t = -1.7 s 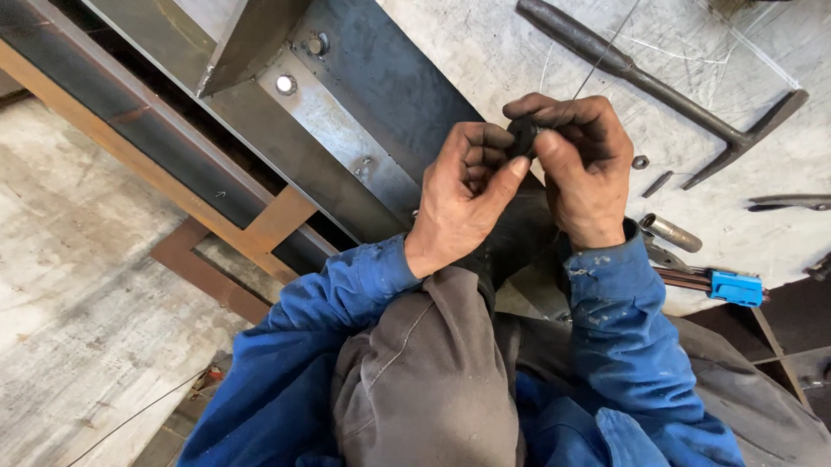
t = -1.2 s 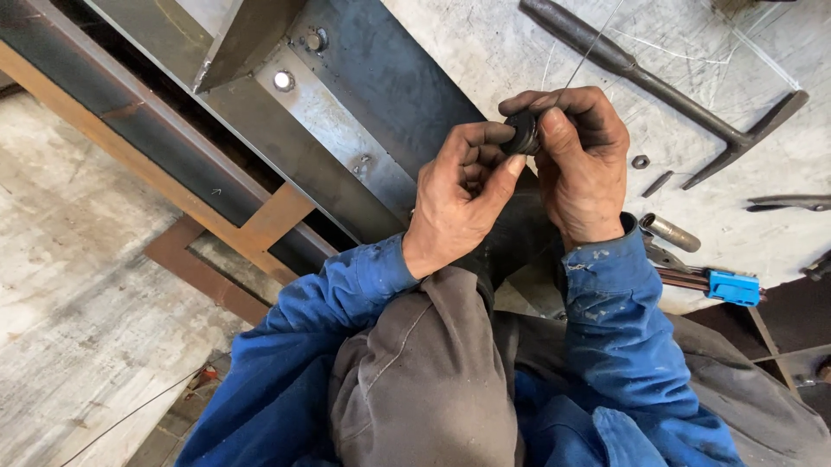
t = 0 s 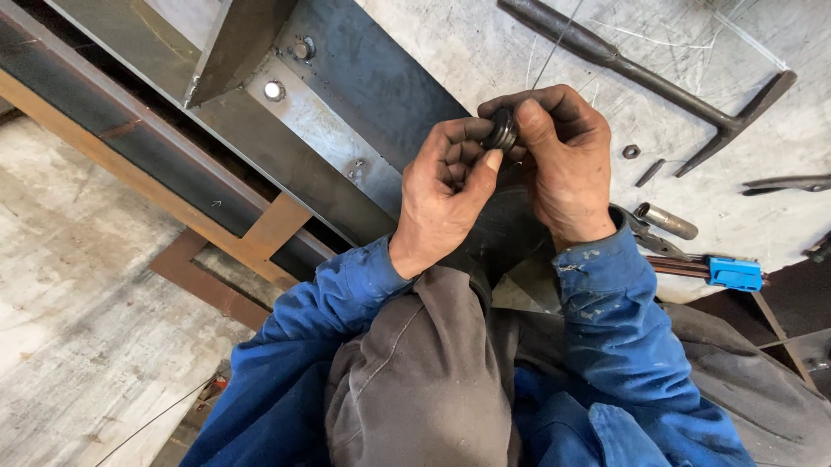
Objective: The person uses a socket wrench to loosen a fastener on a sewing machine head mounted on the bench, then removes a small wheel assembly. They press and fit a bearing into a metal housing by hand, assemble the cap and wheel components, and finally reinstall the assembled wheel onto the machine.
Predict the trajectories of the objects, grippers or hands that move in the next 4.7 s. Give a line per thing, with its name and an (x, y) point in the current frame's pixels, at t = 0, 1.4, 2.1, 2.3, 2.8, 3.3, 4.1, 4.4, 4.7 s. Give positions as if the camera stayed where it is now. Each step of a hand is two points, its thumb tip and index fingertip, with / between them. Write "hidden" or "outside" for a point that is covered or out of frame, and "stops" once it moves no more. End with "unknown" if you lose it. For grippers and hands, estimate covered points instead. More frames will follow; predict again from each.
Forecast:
small grooved metal roller wheel: (501, 130) (500, 121) (504, 123) (507, 121) (506, 119) (505, 118) (508, 124) (519, 116) (514, 116)
length of thin wire: (539, 78) (532, 74) (533, 78) (537, 78) (532, 81) (534, 79) (505, 87) (496, 90) (496, 86)
left hand: (497, 155)/(488, 124) (492, 148)/(485, 116) (498, 149)/(487, 123) (500, 150)/(491, 121) (496, 151)/(491, 117) (497, 151)/(491, 113) (495, 149)/(487, 115) (475, 133)/(479, 121) (480, 128)/(487, 122)
right hand: (527, 104)/(515, 109) (520, 130)/(517, 94) (525, 123)/(511, 102) (534, 111)/(510, 102) (537, 99)/(508, 108) (531, 115)/(518, 92) (514, 142)/(528, 107) (528, 134)/(537, 94) (516, 142)/(535, 101)

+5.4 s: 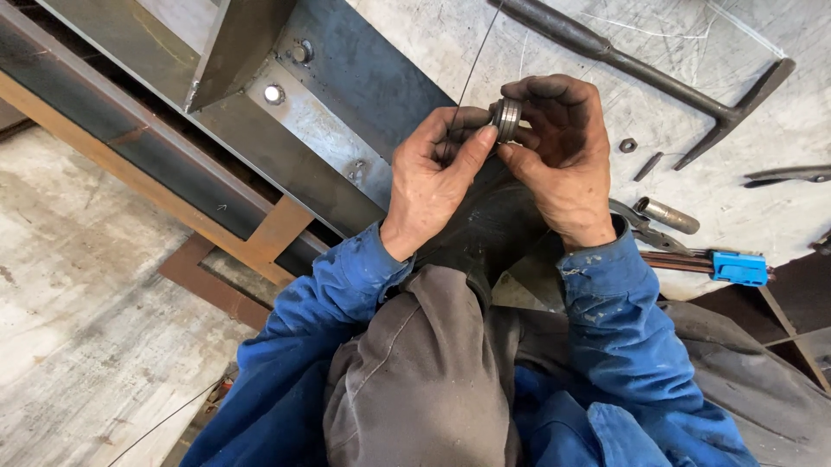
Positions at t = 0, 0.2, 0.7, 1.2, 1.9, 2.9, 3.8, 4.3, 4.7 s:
small grooved metal roller wheel: (505, 119) (504, 122) (504, 127) (494, 146) (501, 133) (503, 147) (505, 151) stops
left hand: (489, 135)/(486, 119) (488, 137)/(484, 124) (488, 137)/(482, 139) (479, 130)/(468, 144) (486, 151)/(484, 129) (492, 159)/(492, 127) (493, 165)/(490, 138) stops
right hand: (503, 152)/(538, 92) (503, 153)/(537, 94) (502, 157)/(537, 101) (497, 173)/(522, 116) (503, 164)/(519, 108) (506, 179)/(515, 134) (504, 179)/(511, 130) (505, 181)/(519, 127) (503, 179)/(520, 127)

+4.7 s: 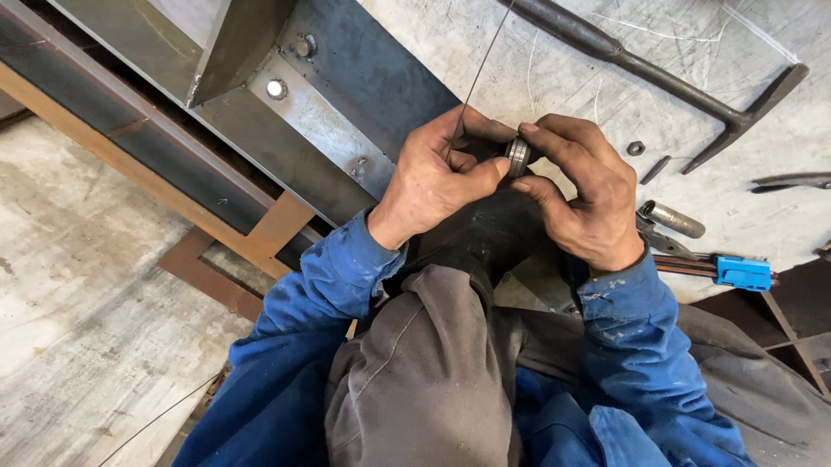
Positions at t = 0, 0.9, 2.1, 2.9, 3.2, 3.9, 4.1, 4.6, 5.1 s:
length of thin wire: (471, 90) (473, 88) (481, 86) (495, 89) (501, 92) (493, 89) (485, 83) (494, 85) (508, 90)
left hand: (503, 162)/(505, 140) (499, 146)/(506, 126) (505, 165)/(511, 129) (517, 184)/(520, 131) (513, 188)/(526, 134) (517, 192)/(525, 107) (512, 182)/(519, 97) (518, 184)/(524, 125) (515, 196)/(528, 139)
right hand: (511, 182)/(529, 129) (512, 178)/(526, 126) (528, 167)/(538, 141) (537, 166)/(553, 134) (534, 165)/(554, 140) (550, 145)/(563, 131) (540, 165)/(555, 132) (536, 168)/(553, 143) (542, 164)/(554, 159)

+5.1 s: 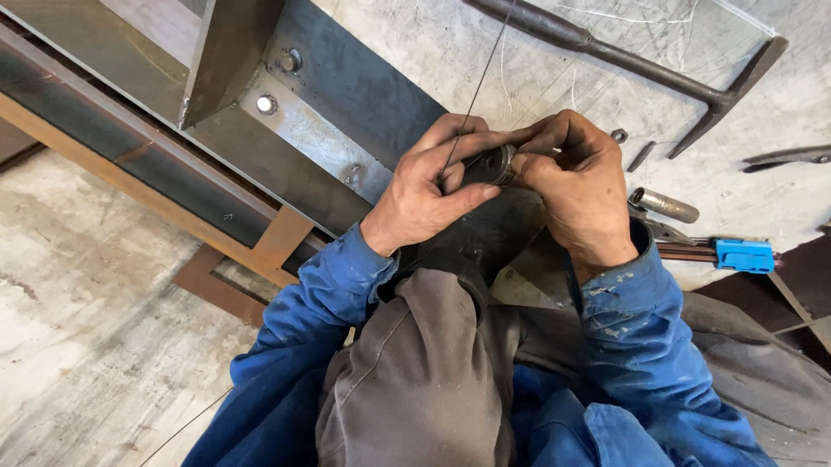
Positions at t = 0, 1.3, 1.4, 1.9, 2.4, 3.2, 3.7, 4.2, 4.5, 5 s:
small grooved metal roller wheel: (499, 165) (501, 164) (501, 168) (503, 162) (481, 154) (463, 124) (456, 126) (460, 129) (463, 129) (461, 137)
length of thin wire: (478, 90) (477, 90) (475, 90) (464, 88) (443, 87) (468, 81) (485, 77) (497, 77) stops
left hand: (494, 194)/(501, 136) (500, 195)/(502, 134) (501, 200)/(507, 139) (495, 193)/(503, 137) (476, 183)/(476, 128) (433, 166)/(451, 156) (443, 172)/(457, 168) (453, 176)/(466, 165) (460, 179)/(457, 162) (475, 166)/(442, 119)
right hand: (520, 160)/(531, 154) (518, 168)/(529, 157) (522, 165)/(532, 158) (563, 116)/(552, 107) (513, 154)/(512, 113) (467, 146)/(477, 98) (464, 151)/(469, 100) (477, 133)/(474, 105) (489, 125)/(488, 107) (496, 121)/(496, 116)

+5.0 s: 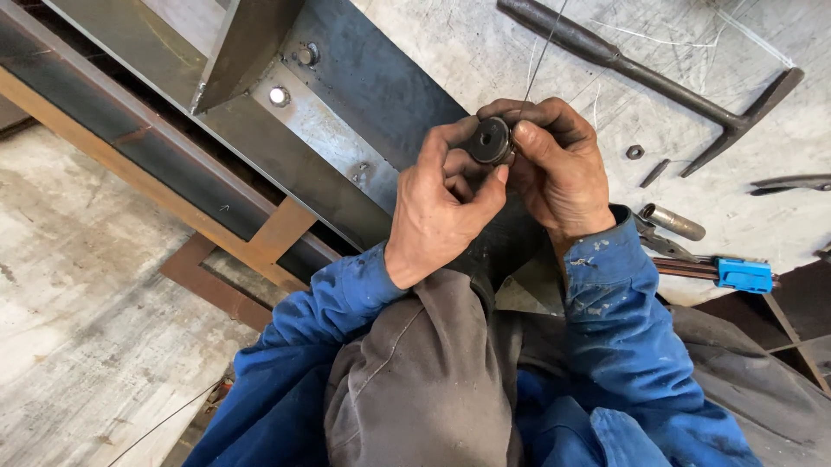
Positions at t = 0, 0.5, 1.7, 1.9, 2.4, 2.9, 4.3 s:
length of thin wire: (532, 86) (541, 88) (542, 85) (543, 83) (545, 86) (546, 87) (552, 85)
left hand: (501, 170)/(472, 121) (504, 175)/(476, 126) (505, 167)/(484, 121) (506, 166)/(487, 118) (507, 166)/(487, 123) (516, 162)/(484, 122) (513, 160)/(490, 118)
right hand: (526, 127)/(526, 123) (532, 132)/(528, 125) (532, 125)/(512, 109) (531, 124)/(514, 107) (535, 125)/(529, 104) (541, 125)/(531, 110) (531, 139)/(542, 118)

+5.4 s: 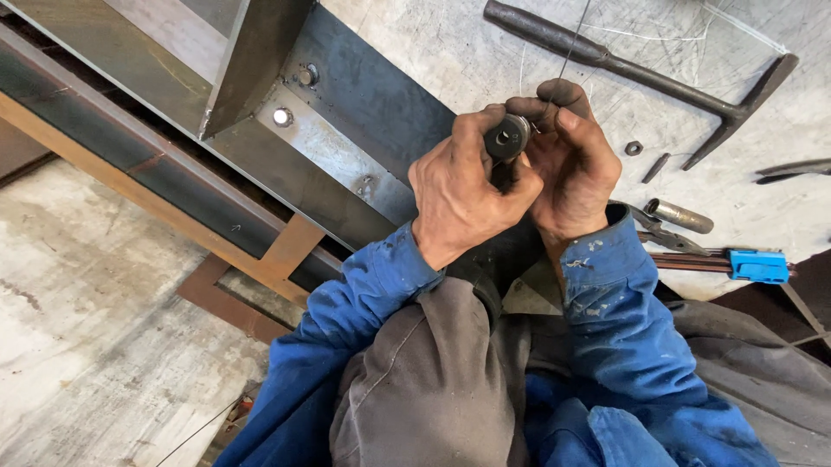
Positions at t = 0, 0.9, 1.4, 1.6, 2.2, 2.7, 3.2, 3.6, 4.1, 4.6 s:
small grooved metal roller wheel: (508, 136) (497, 132) (496, 151) (502, 160) (505, 159) (503, 154) (500, 156) (497, 150) (556, 148) (796, 100)
length of thin wire: (561, 75) (520, 85) (508, 98) (514, 97) (515, 99) (512, 95) (517, 92) (514, 87) (455, 51) outside
left hand: (526, 153)/(495, 111) (489, 147)/(484, 118) (475, 148)/(486, 139) (478, 154)/(491, 138) (483, 158)/(495, 136) (474, 157)/(493, 134) (476, 156)/(492, 138) (473, 148)/(487, 139) (433, 121)/(439, 102) (439, 24)/outside
right hand: (568, 116)/(546, 87) (536, 141)/(540, 113) (506, 179)/(521, 120) (501, 193)/(517, 118) (513, 195)/(510, 125) (512, 188)/(507, 125) (509, 187)/(507, 128) (502, 177)/(495, 120) (548, 163)/(570, 127) (765, 123)/outside

